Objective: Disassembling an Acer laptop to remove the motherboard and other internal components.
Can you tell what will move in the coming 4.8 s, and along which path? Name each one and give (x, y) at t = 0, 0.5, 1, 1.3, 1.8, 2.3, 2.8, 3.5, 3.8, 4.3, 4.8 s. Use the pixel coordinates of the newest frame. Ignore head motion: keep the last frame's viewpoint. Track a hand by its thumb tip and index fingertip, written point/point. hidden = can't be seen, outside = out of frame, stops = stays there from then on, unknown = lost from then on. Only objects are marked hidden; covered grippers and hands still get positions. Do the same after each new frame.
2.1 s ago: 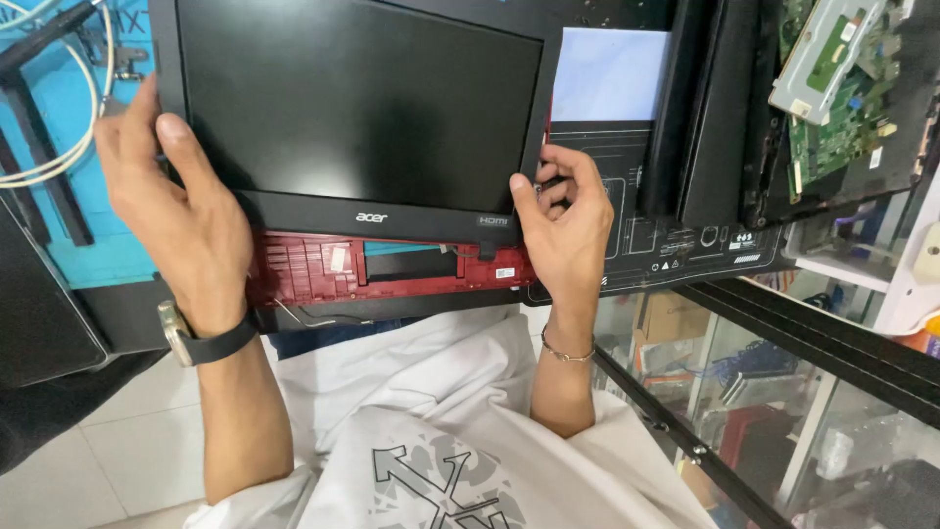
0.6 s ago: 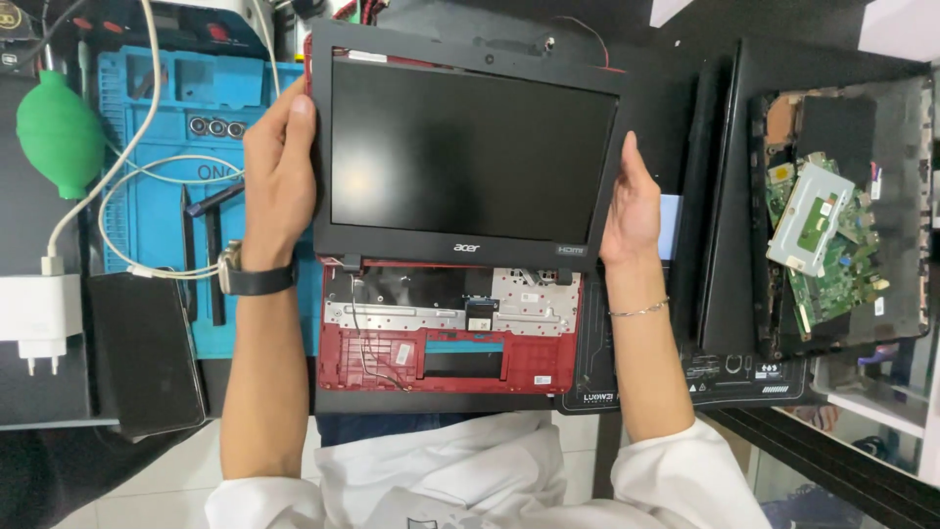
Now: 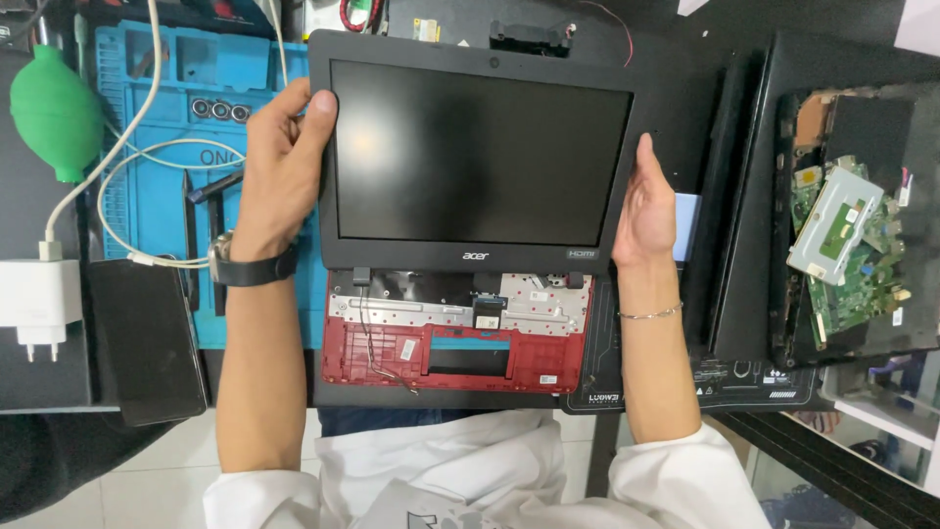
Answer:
Acer laptop screen assembly with black bezel: (474, 156) (469, 191) (468, 204) (468, 205) (470, 210) (474, 209) (468, 212) (389, 155) (387, 155) (423, 123) (433, 125)
left hand: (328, 89)/(352, 95) (277, 88)/(313, 145) (270, 99)/(330, 118) (288, 98)/(328, 126) (282, 103)/(316, 138) (293, 108)/(309, 139) (317, 112)/(306, 133) (192, 94)/(210, 132) (189, 97)/(206, 133) (310, 139)/(315, 124) (299, 139)/(313, 146)
right hand: (648, 141)/(605, 121) (631, 157)/(598, 132) (619, 166)/(601, 135) (638, 158)/(589, 150) (666, 156)/(624, 136) (658, 154)/(641, 177) (649, 130)/(619, 146) (584, 193)/(561, 200) (580, 204)/(552, 219) (628, 175)/(593, 191) (612, 178)/(589, 186)

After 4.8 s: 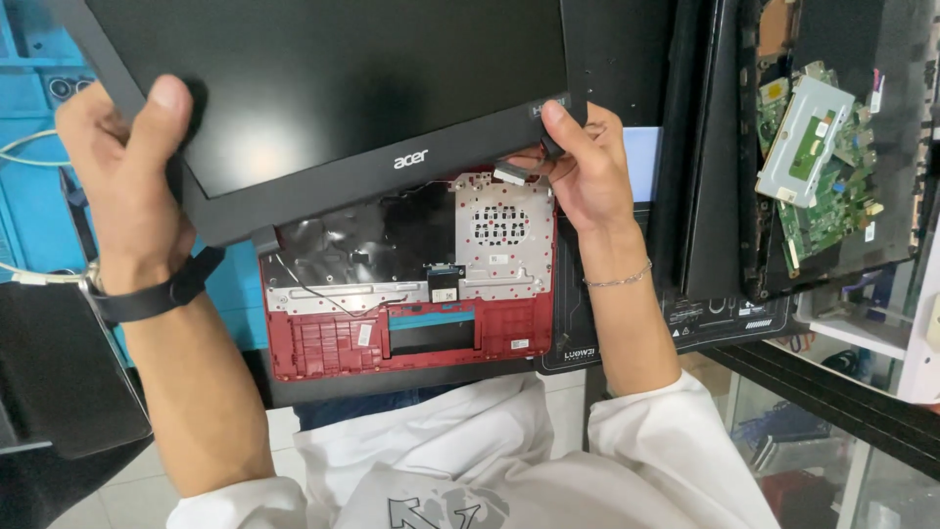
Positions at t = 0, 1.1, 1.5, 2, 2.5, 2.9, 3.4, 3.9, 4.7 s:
Acer laptop screen assembly with black bezel: (338, 62) (431, 28) (426, 33) (424, 45) (417, 61) (426, 63) (428, 59) (421, 52) (403, 45)
left hand: (166, 94)/(194, 103) (251, 108)/(273, 82) (233, 96)/(264, 73) (246, 147)/(169, 92) (305, 162)/(295, 149) (344, 189)/(313, 174) (312, 158)/(313, 146) (306, 151)/(292, 135) (324, 146)/(283, 116)
right hand: (556, 106)/(533, 119) (613, 90)/(581, 90) (611, 98)/(584, 100) (643, 118)/(616, 113) (658, 110)/(612, 106) (668, 102)/(614, 109) (672, 92)/(607, 108) (358, 277)/(406, 223) (374, 159)/(380, 169)

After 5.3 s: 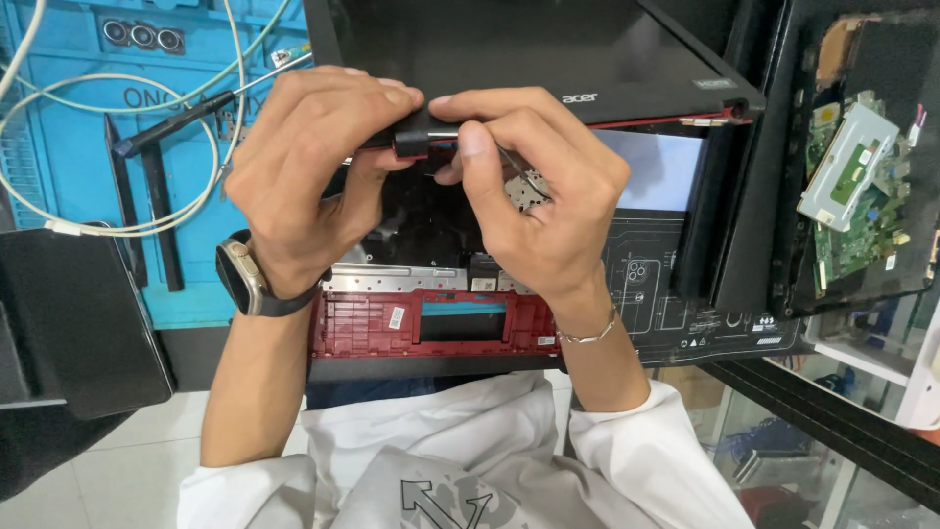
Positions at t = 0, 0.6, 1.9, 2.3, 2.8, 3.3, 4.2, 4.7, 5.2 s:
Acer laptop screen assembly with black bezel: (511, 32) (491, 34) (488, 41) (492, 31) (501, 19) (501, 16) (502, 22) (505, 30) (516, 35)
left hand: (418, 134)/(392, 99) (371, 148)/(353, 134) (377, 139)/(351, 113) (380, 166)/(364, 120) (362, 157)/(385, 121) (350, 128)/(371, 109) (377, 130)/(387, 120) (379, 136)/(393, 123) (337, 125)/(343, 107)
right hand: (467, 122)/(460, 141) (422, 149)/(428, 150) (419, 176)/(433, 185) (420, 175)/(430, 185) (425, 172)/(432, 182) (432, 136)/(455, 90) (439, 118)/(441, 99) (424, 132)/(438, 112) (463, 126)/(467, 119)

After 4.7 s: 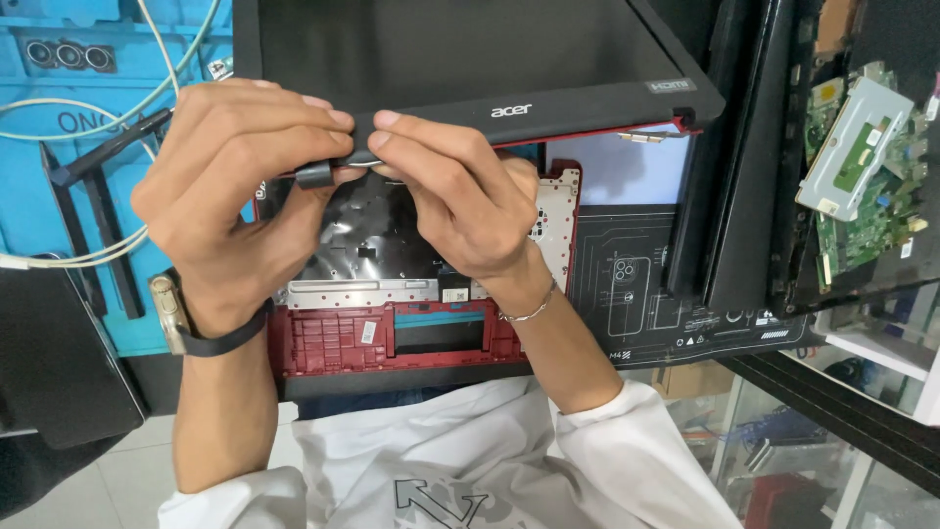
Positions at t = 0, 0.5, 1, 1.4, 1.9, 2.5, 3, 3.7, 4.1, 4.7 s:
Acer laptop screen assembly with black bezel: (452, 34) (463, 40) (462, 49) (470, 52) (463, 50) (458, 53) (460, 57) (448, 61) (457, 62) (470, 77)
left hand: (327, 156)/(334, 146) (276, 150)/(275, 134) (326, 163)/(295, 169) (327, 165)/(287, 158) (293, 175)/(253, 150) (287, 200)/(250, 141) (330, 218)/(311, 143) (326, 221)/(318, 135) (317, 200)/(301, 143) (314, 186)/(288, 144)
right hand: (377, 148)/(384, 129) (418, 139)/(417, 136) (413, 149)/(423, 138) (398, 143)/(393, 135) (371, 153)/(365, 139) (366, 173)/(355, 149) (356, 190)/(360, 179) (374, 186)/(378, 178) (373, 196)/(372, 189) (387, 198)/(367, 195)

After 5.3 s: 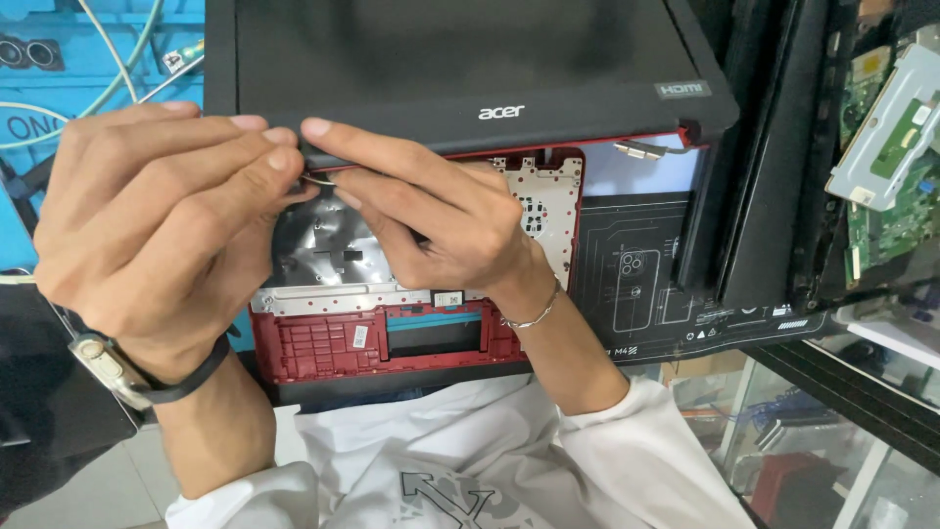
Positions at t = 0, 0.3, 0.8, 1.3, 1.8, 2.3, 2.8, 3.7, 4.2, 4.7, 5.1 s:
Acer laptop screen assembly with black bezel: (458, 32) (459, 30) (457, 25) (455, 26) (447, 23) (424, 22) (411, 29) (416, 42) (421, 44) (415, 37) (419, 33)
left hand: (294, 169)/(290, 158) (281, 159)/(286, 156) (273, 169)/(301, 143) (264, 160)/(291, 141) (327, 141)/(323, 141) (299, 143)/(302, 152) (405, 239)/(388, 197) (573, 201)/(649, 154) (581, 190)/(646, 151) (594, 209)/(631, 169) (549, 205)/(594, 156)
right hand: (357, 177)/(343, 169) (361, 182)/(353, 178) (378, 196)/(375, 188) (428, 138)/(371, 109) (452, 172)/(389, 125) (671, 132)/(661, 74) (648, 130)/(663, 110) (631, 149)/(638, 114) (630, 142)/(638, 110) (632, 141)/(646, 127) (621, 145)/(641, 140)

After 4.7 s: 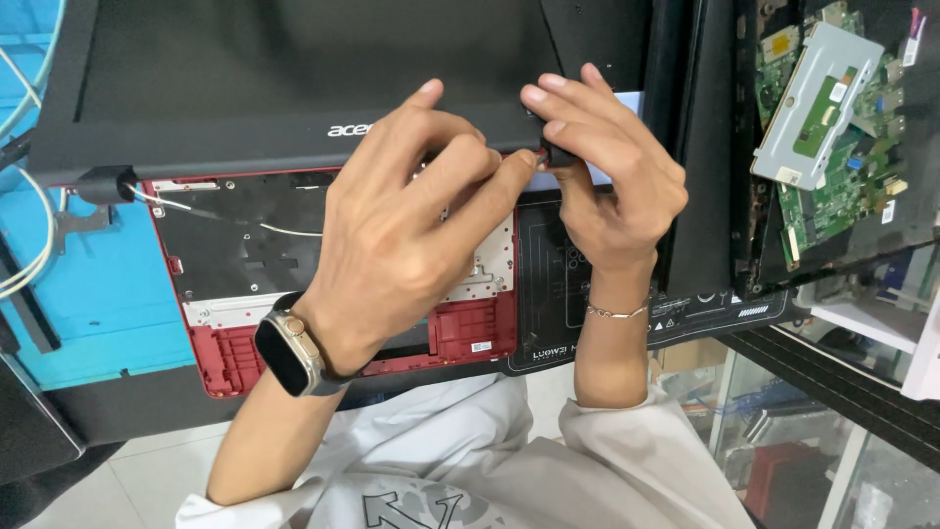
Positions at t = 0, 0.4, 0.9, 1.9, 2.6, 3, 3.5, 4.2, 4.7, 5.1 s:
Acer laptop screen assembly with black bezel: (316, 41) (320, 38) (319, 32) (306, 70) (322, 78) (317, 82) (320, 127) (321, 147) (337, 144) (286, 169)
left hand: (505, 196)/(528, 153) (463, 196)/(493, 144) (474, 164)/(499, 139) (359, 163)/(375, 154) (407, 205)/(421, 203) (434, 226)/(450, 217) (426, 278)/(448, 260) (413, 288)/(435, 267) (385, 286)/(400, 263) (372, 356)/(352, 337)
right hand: (552, 134)/(555, 118) (542, 138)/(552, 130) (556, 137)/(549, 116) (579, 148)/(599, 132) (558, 135)/(528, 157) (538, 156)/(504, 175) (531, 196)/(501, 212) (483, 255)/(475, 252) (476, 256)/(467, 238) (480, 322)/(472, 295)

